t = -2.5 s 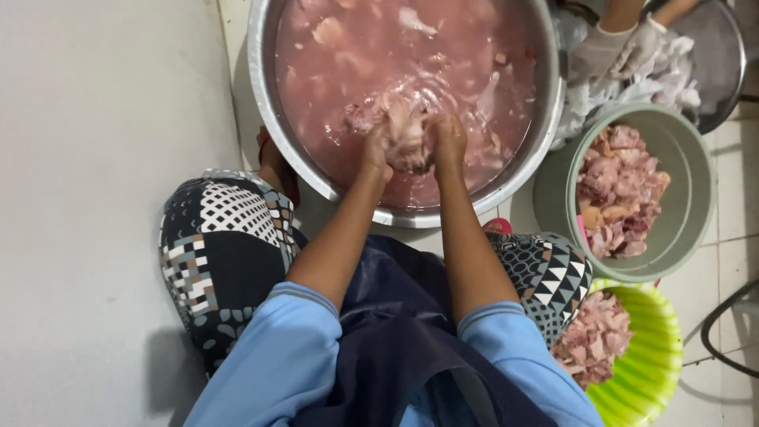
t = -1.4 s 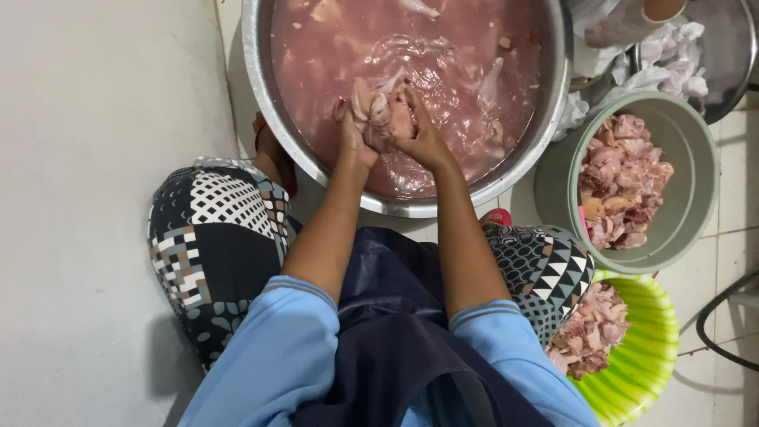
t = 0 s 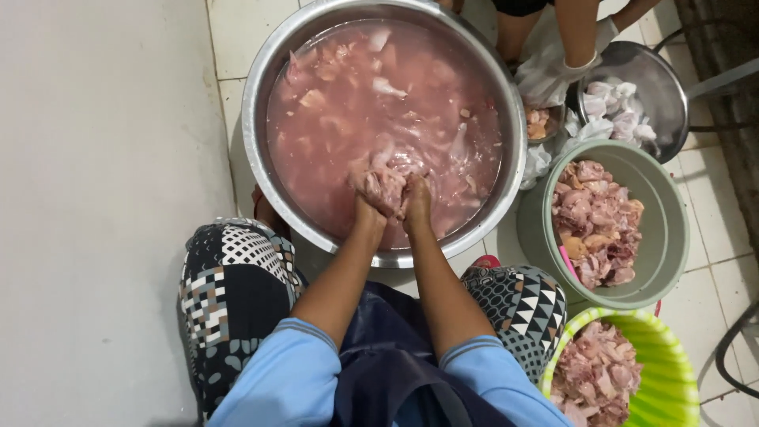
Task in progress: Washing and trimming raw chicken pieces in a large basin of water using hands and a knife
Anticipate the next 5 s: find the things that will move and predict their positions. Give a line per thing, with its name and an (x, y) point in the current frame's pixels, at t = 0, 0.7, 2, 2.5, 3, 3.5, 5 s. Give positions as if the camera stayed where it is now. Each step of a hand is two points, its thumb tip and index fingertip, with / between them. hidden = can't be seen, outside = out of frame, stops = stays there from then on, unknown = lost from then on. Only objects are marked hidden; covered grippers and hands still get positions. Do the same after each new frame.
handful of raw chicken pieces: (385, 187) (357, 197) (392, 178) (399, 173) (393, 176) (401, 179) (401, 159)
left hand: (376, 175)/(370, 179) (351, 190)/(356, 196) (386, 186)/(373, 157) (410, 183)/(368, 157) (402, 186)/(386, 167) (394, 190)/(384, 179) (388, 179)/(364, 142)
right hand: (406, 175)/(405, 182) (393, 189)/(401, 189) (398, 176)/(406, 166) (404, 171)/(411, 176) (398, 172)/(409, 169) (413, 180)/(416, 173) (406, 167)/(412, 160)

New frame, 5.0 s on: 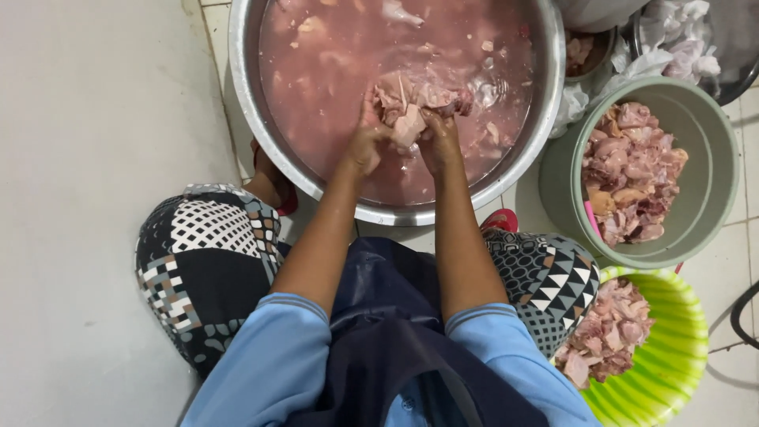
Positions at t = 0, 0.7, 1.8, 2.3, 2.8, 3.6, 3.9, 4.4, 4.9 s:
handful of raw chicken pieces: (413, 104) (404, 107) (406, 130) (389, 122) (388, 119) (389, 118) (389, 121) (385, 116) (394, 126)
left hand: (398, 128)/(371, 84) (403, 135)/(399, 131) (398, 114)/(396, 120) (379, 115)/(377, 120) (376, 114)/(373, 112) (380, 112)/(363, 114) (378, 117)/(362, 117) (387, 113)/(375, 100) (392, 118)/(390, 120)
right hand: (418, 113)/(426, 105) (402, 105)/(447, 86) (412, 120)/(419, 102) (384, 120)/(403, 108) (379, 131)/(406, 114) (381, 122)/(391, 127) (382, 119)/(391, 128) (392, 116)/(401, 101) (409, 111)/(408, 115)

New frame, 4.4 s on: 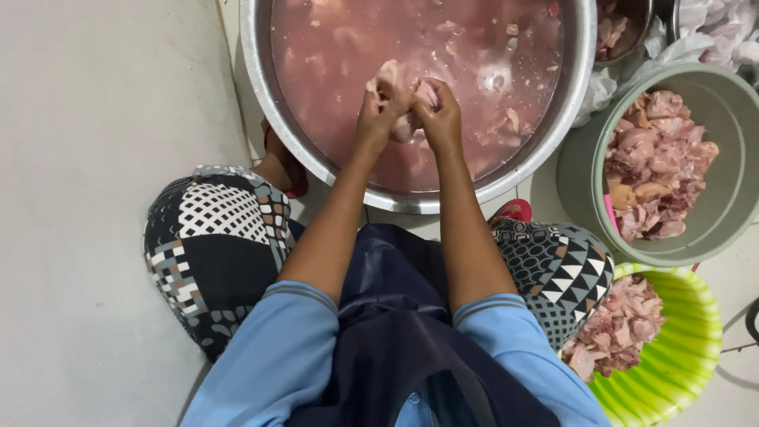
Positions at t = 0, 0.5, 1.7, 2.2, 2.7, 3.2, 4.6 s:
handful of raw chicken pieces: (402, 97) (411, 108) (398, 92) (401, 84) (413, 78) (416, 90) (406, 97)
left hand: (404, 94)/(392, 80) (409, 100)/(407, 101) (406, 103)/(400, 86) (412, 95)/(397, 82) (417, 79)/(402, 69) (417, 101)/(407, 91) (398, 99)/(396, 99)
right hand: (410, 97)/(419, 82) (427, 93)/(426, 97) (398, 116)/(425, 71) (411, 106)/(422, 74) (414, 85)/(440, 61) (434, 85)/(436, 79) (427, 91)/(427, 86)

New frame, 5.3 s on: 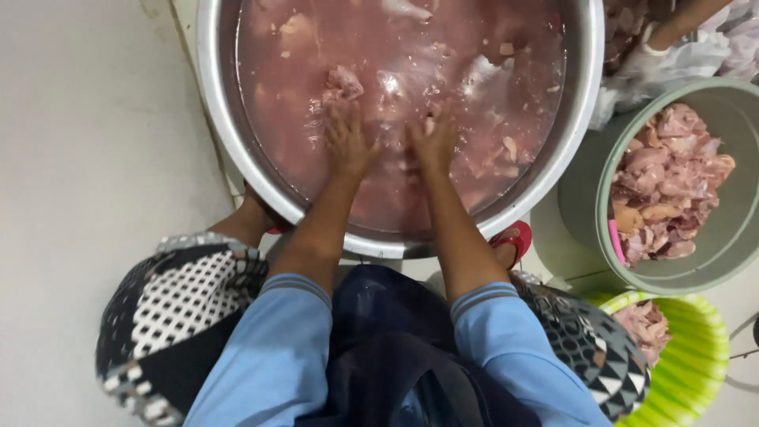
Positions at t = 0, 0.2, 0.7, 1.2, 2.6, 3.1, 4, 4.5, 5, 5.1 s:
handful of raw chicken pieces: hidden hidden hidden hidden (445, 24) (445, 48) (391, 143) (384, 156) stops
left hand: (376, 142)/(350, 109) (367, 147)/(361, 135) (349, 53)/(325, 22) (357, 46)/(347, 50) (392, 53)/(383, 33) outside (380, 145)/(341, 118) (380, 166)/(351, 140) (378, 173)/(365, 148) (379, 172)/(369, 150)
right hand: (415, 125)/(446, 95) (406, 125)/(424, 115) (473, 53)/(465, 44) (477, 20)/(480, 18) (439, 76)/(440, 81) (464, 18)/(483, 16) (394, 164)/(410, 135) (397, 165)/(403, 157) (380, 172)/(406, 132) (383, 178)/(396, 131)

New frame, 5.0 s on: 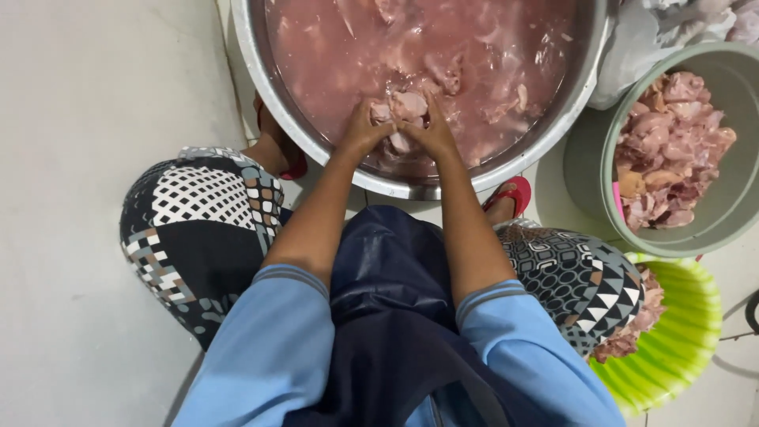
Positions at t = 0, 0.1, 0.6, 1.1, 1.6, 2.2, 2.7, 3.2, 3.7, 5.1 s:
handful of raw chicken pieces: (401, 116) (400, 116) (407, 133) (412, 129) (412, 129) (418, 126) (425, 109) (410, 112) (407, 132) (466, 111)
left hand: (395, 127)/(383, 104) (396, 127)/(387, 107) (398, 134)/(397, 115) (410, 127)/(396, 93) (404, 136)/(416, 112) (411, 142)/(420, 115) (429, 96)/(413, 86) (393, 88)/(386, 86) (360, 82)/(365, 84) (400, 116)/(391, 91)
right hand: (397, 125)/(424, 89) (399, 132)/(415, 87) (417, 108)/(437, 102) (412, 151)/(423, 118) (414, 149)/(419, 121) (427, 142)/(425, 119) (446, 108)/(441, 100) (415, 123)/(430, 103) (433, 152)/(431, 141) (478, 115)/(495, 103)

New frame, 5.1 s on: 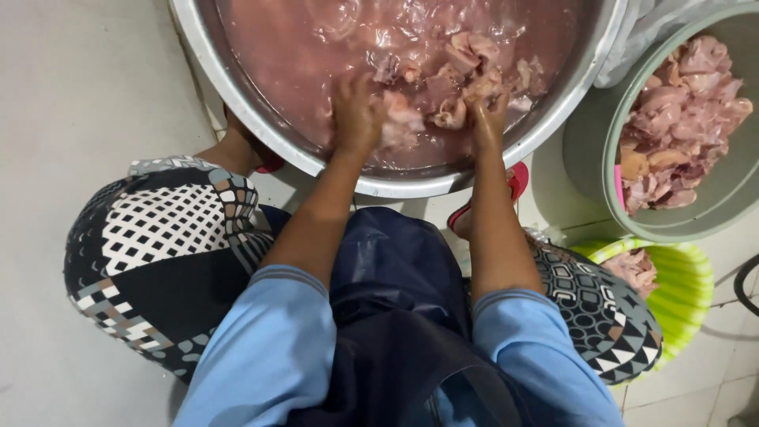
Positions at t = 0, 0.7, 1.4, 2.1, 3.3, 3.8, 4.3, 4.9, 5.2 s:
handful of raw chicken pieces: (457, 93) (446, 72) (427, 64) (417, 56) (407, 29) (420, 23) (402, 25) (412, 57) (413, 51)
left hand: (382, 104)/(371, 74) (435, 101)/(431, 73) (427, 80)/(418, 59) (410, 28)/(387, 14) (415, 36)/outside (423, 30)/outside (404, 21)/outside (385, 30)/(372, 24) (355, 34)/(318, 28)
right hand: (470, 98)/(489, 82) (464, 60)/(451, 66) (430, 54)/(447, 38) (404, 74)/(423, 52) (418, 59)/(424, 49) (431, 22)/(442, 4) (414, 22)/(428, 6) (434, 49)/(428, 55) (473, 58)/(464, 63)

